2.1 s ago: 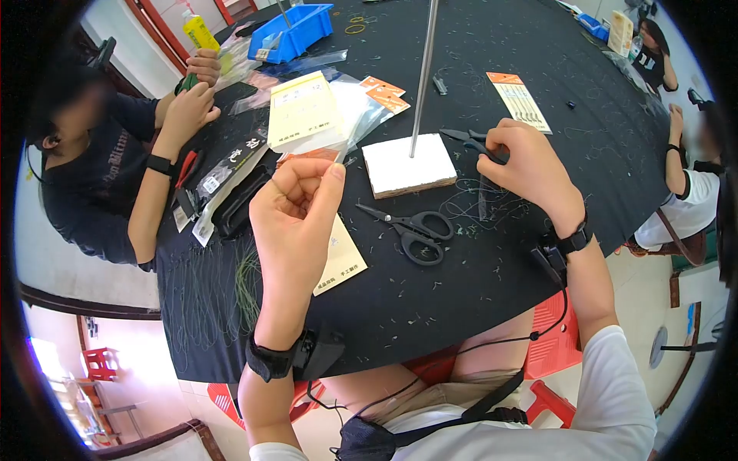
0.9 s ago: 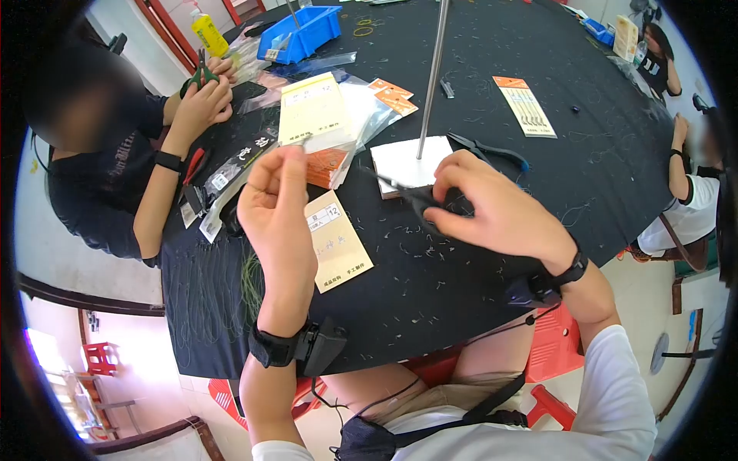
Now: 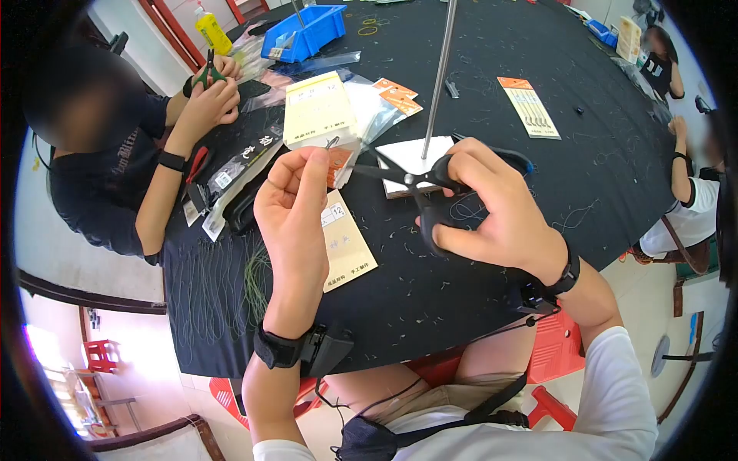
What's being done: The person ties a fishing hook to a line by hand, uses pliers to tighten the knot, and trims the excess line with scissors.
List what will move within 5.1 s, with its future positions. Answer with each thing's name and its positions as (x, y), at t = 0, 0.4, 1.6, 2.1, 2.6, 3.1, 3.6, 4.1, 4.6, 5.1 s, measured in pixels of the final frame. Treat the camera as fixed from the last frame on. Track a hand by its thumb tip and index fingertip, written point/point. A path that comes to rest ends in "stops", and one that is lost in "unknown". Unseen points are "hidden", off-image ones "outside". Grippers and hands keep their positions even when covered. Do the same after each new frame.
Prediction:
fishing hooks tied with green line: (331, 144) (347, 150) hidden (350, 153) (352, 154) stops
right hand: (436, 232)/(450, 189) (437, 219)/(451, 185) (440, 213)/(453, 189) (441, 214)/(455, 193) (438, 225)/(459, 206) (437, 227)/(459, 208) unknown

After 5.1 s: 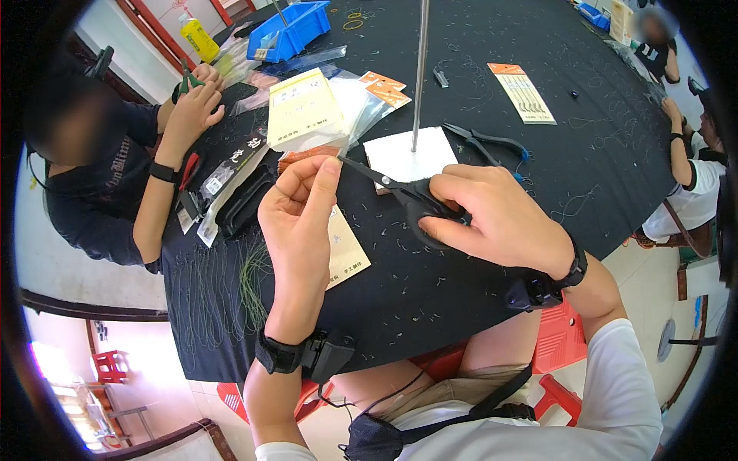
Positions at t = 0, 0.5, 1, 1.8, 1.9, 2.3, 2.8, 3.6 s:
right hand: (429, 227)/(448, 209) (427, 226)/(452, 210) (429, 229)/(449, 213) (425, 217)/(442, 190) (426, 219)/(441, 192) (428, 225)/(443, 201) (424, 227)/(444, 194) (425, 227)/(439, 199)

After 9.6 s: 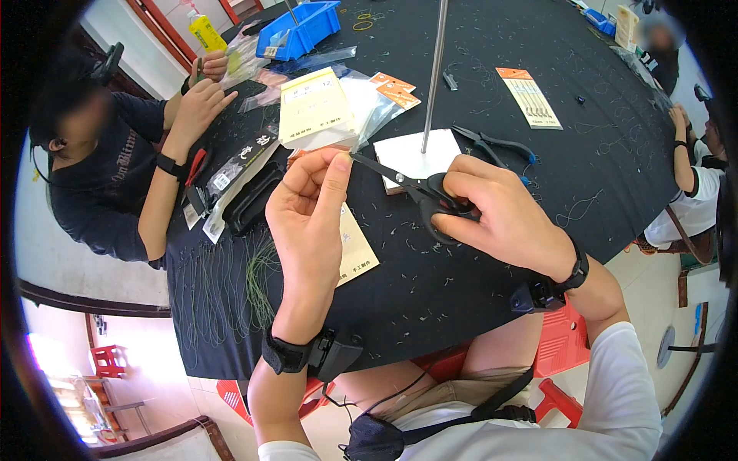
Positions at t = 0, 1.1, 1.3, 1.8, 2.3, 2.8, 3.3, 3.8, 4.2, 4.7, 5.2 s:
right hand: (440, 225)/(456, 204) (437, 224)/(457, 208) (438, 225)/(458, 210) (438, 225)/(464, 210) (437, 226)/(461, 211) (435, 228)/(462, 213) (432, 230)/(463, 218) (429, 232)/(455, 225) (429, 228)/(455, 218) (434, 227)/(459, 212) (431, 234)/(456, 223)

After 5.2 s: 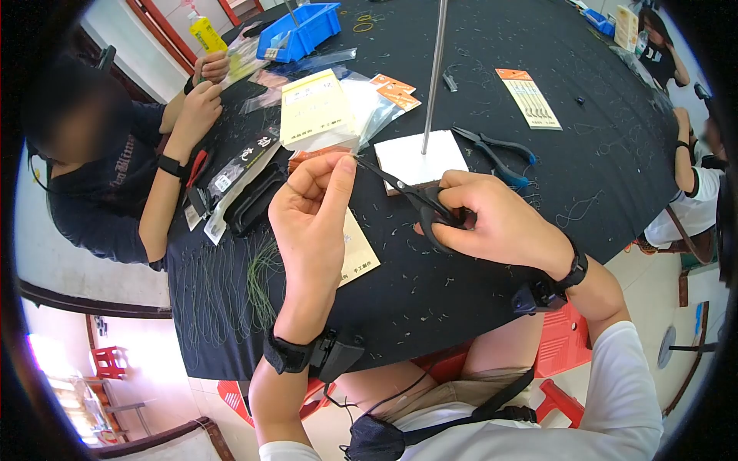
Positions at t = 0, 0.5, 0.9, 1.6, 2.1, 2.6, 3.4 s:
black scissors: (415, 195) (426, 195) (429, 191) (429, 187) (427, 193) stops
right hand: (431, 235)/(456, 223) (429, 237)/(468, 230) (428, 233)/(477, 226) (450, 219)/(471, 214) (451, 224)/(473, 216) (451, 227)/(474, 219) (449, 232)/(472, 223)

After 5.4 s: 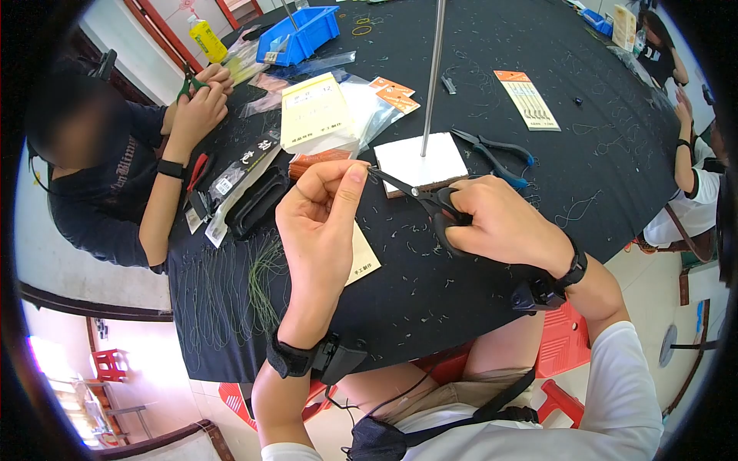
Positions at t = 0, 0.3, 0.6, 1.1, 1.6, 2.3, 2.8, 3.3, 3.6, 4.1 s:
black scissors: (428, 198) (428, 199) (427, 200) (424, 199) (431, 188) (424, 213) (428, 207) (420, 213) (420, 211) (429, 224)
fishing hooks tied with green line: (368, 165) (368, 165) (368, 165) (363, 164) (367, 164) (350, 161) (318, 157) (401, 189) (349, 163) (346, 161)
right hand: (448, 229)/(472, 221) (449, 228)/(473, 220) (447, 232)/(472, 226) (444, 233)/(466, 225) (446, 223)/(465, 218) (443, 232)/(464, 220) (442, 243)/(465, 214) (451, 233)/(455, 202) (447, 238)/(450, 206) (463, 226)/(456, 190)

